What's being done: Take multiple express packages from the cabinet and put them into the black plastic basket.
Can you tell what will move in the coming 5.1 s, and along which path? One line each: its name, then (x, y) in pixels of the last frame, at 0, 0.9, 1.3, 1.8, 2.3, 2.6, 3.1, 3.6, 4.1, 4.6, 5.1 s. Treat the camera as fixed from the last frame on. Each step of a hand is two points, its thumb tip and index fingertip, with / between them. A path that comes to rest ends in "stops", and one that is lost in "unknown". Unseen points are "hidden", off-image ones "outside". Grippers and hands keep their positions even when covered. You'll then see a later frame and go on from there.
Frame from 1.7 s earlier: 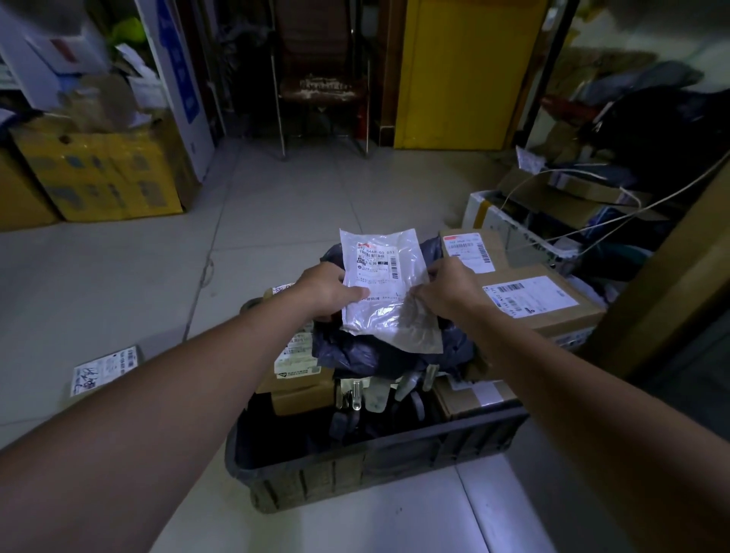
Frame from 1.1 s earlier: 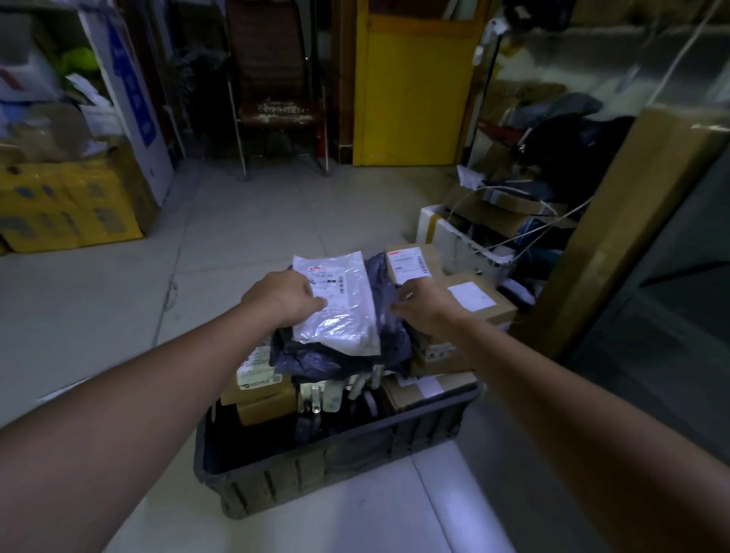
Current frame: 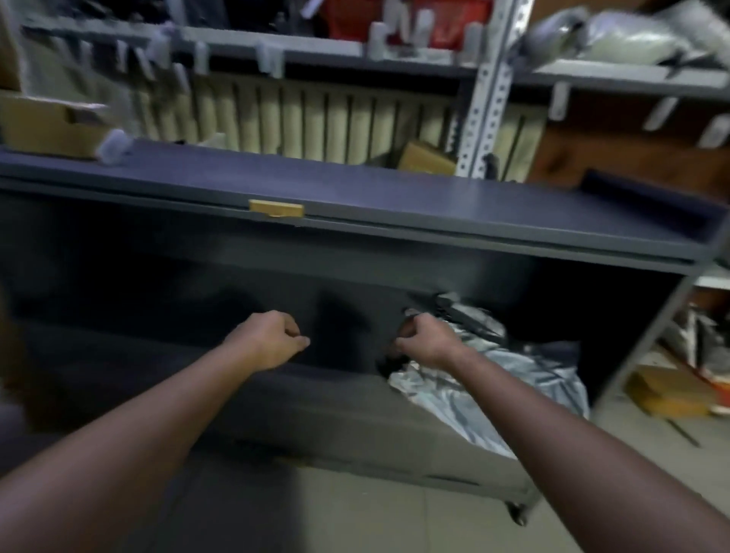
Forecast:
large light grey plastic mailer: (490, 390) (509, 401) (494, 378) (401, 346) (259, 345) (168, 354) outside outside outside outside outside
small black plastic mailer with label: (468, 320) (468, 320) hidden hidden hidden hidden outside outside outside outside outside
left hand: (310, 337)/(301, 334) (462, 380)/(448, 372) (435, 348)/(419, 341) (337, 324)/(328, 317) (194, 323)/(193, 312) (106, 328)/(102, 314) outside outside outside outside outside
right hand: (393, 345)/(402, 351) (548, 395)/(555, 381) (539, 372)/(537, 351) (460, 336)/(452, 323) (341, 322)/(341, 295) (272, 324)/(280, 294) (123, 365)/(141, 326) (49, 379)/(72, 332) (49, 399)/(65, 351) (65, 440)/(51, 382) (53, 439)/(53, 375)

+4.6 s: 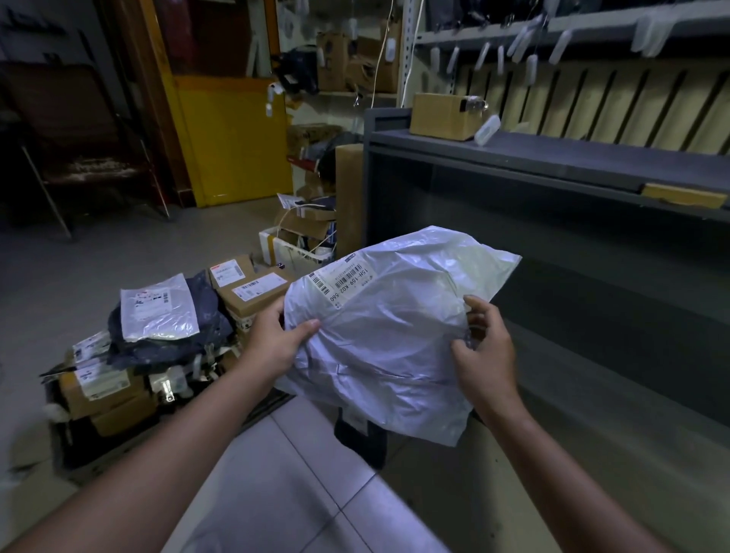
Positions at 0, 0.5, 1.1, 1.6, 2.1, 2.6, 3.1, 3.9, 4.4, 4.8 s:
large light grey plastic mailer: (394, 331) (395, 317) (411, 305) (404, 288) (388, 319) (402, 344) (421, 306) (387, 253) (389, 277) (385, 291)
small black plastic mailer with label: (360, 437) (364, 427) (348, 416) (375, 421) (340, 417) (345, 474) stops
left hand: (320, 321)/(309, 296) (321, 307)/(313, 282) (358, 313)/(354, 282) (415, 336)/(412, 292) (372, 304)/(350, 279) (362, 294)/(380, 279) (346, 277)/(354, 275) (315, 269)/(309, 264) (323, 294)/(320, 292) (321, 310)/(305, 294)
right hand: (458, 341)/(461, 297) (456, 337)/(467, 293) (385, 304)/(412, 274) (398, 309)/(407, 274) (409, 308)/(389, 277) (397, 300)/(390, 286) (502, 242)/(469, 262) (472, 280)/(471, 281) (449, 300)/(445, 293) (438, 292)/(435, 282)

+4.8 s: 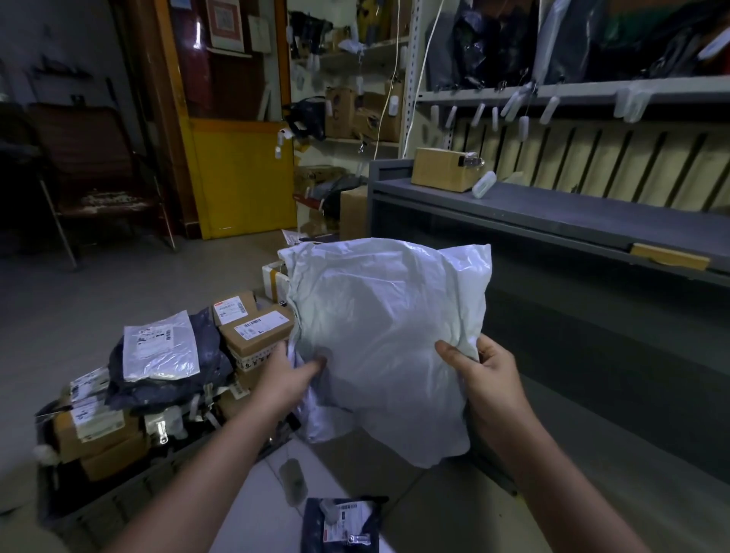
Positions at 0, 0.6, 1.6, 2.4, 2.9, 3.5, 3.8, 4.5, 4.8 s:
large light grey plastic mailer: (388, 340) (352, 343) (335, 345) (312, 367) (292, 374) (212, 337) (172, 315) (159, 348) (162, 350)
left hand: (324, 356)/(309, 340) (275, 292)/(315, 312) (286, 330)/(300, 325) (256, 355)/(257, 331) (234, 361)/(239, 333) (154, 318)/(150, 301) (113, 306)/(105, 293) (110, 350)/(107, 343) (115, 351)/(101, 349)
right hand: (439, 345)/(437, 335) (396, 377)/(387, 385) (431, 349)/(436, 343) (397, 366)/(394, 358) (368, 358)/(365, 367) (279, 315)/(278, 306) (229, 285)/(229, 283) (197, 313)/(213, 314) (209, 320)/(224, 321)

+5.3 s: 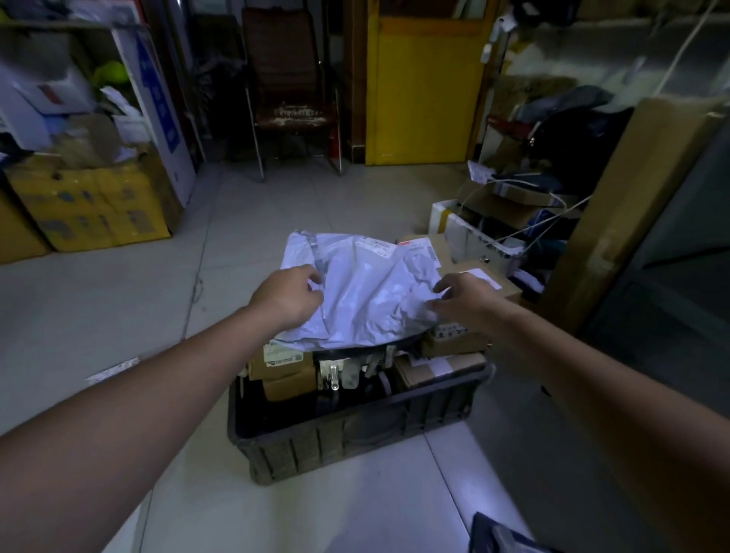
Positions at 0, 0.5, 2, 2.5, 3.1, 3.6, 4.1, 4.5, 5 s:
small black plastic mailer with label: (502, 538) (502, 538) outside (550, 527) (719, 506) outside outside outside outside
left hand: (318, 289)/(322, 280) (467, 427)/(459, 419) outside/(498, 535) (557, 543)/(546, 489) outside outside outside outside outside
right hand: (421, 301)/(434, 289) (567, 458)/(565, 443) outside outside outside outside outside outside outside

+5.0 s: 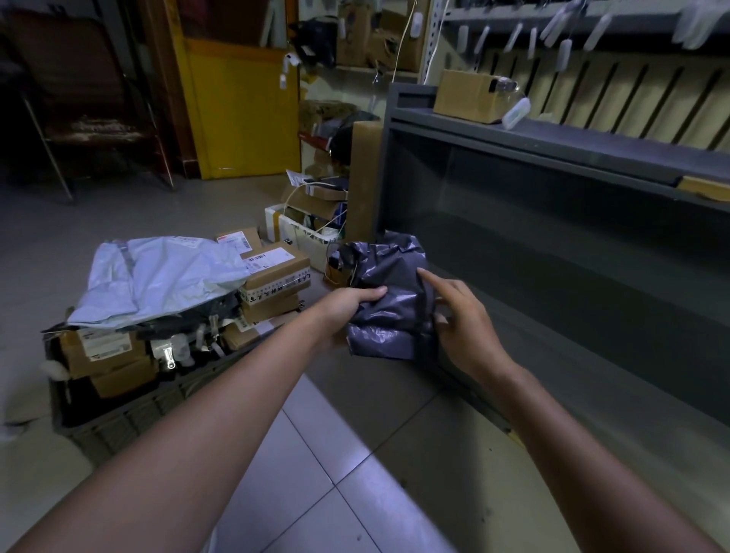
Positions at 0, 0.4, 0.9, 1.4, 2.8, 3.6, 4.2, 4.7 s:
small black plastic mailer with label: (390, 296) (387, 311) (395, 285) (389, 331) (222, 249) (140, 232) (147, 253) (149, 257)
left hand: (388, 297)/(391, 303) (385, 295)/(387, 309) (347, 292)/(347, 312) (379, 294)/(377, 239) (202, 250)/(200, 249) (126, 242)/(123, 245) (135, 258)/(126, 256) (125, 259)/(123, 257)
right hand: (436, 322)/(420, 272) (433, 317)/(416, 290) (416, 286)/(417, 289) (399, 302)/(401, 304) (279, 250)/(284, 239) (183, 228)/(192, 220) (188, 246)/(201, 240) (199, 248)/(200, 238)

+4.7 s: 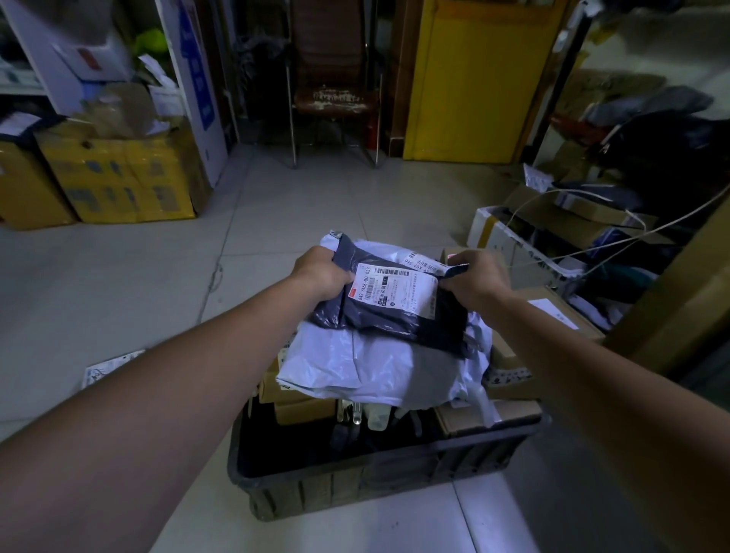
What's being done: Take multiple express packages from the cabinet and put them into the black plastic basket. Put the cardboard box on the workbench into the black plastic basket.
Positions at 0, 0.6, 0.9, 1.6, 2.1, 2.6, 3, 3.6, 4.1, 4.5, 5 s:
small black plastic mailer with label: (394, 296) (378, 278) (381, 277) (396, 276) (396, 276) (396, 276) (396, 276) hidden hidden hidden hidden
left hand: (351, 275)/(348, 270) (341, 262)/(336, 260) (337, 256)/(332, 254) (344, 254)/(347, 249) (491, 285)/(478, 278) outside unknown
right hand: (445, 282)/(446, 264) (430, 261)/(428, 246) (433, 259)/(436, 246) (448, 275)/(452, 273) (584, 311)/(587, 297) unknown

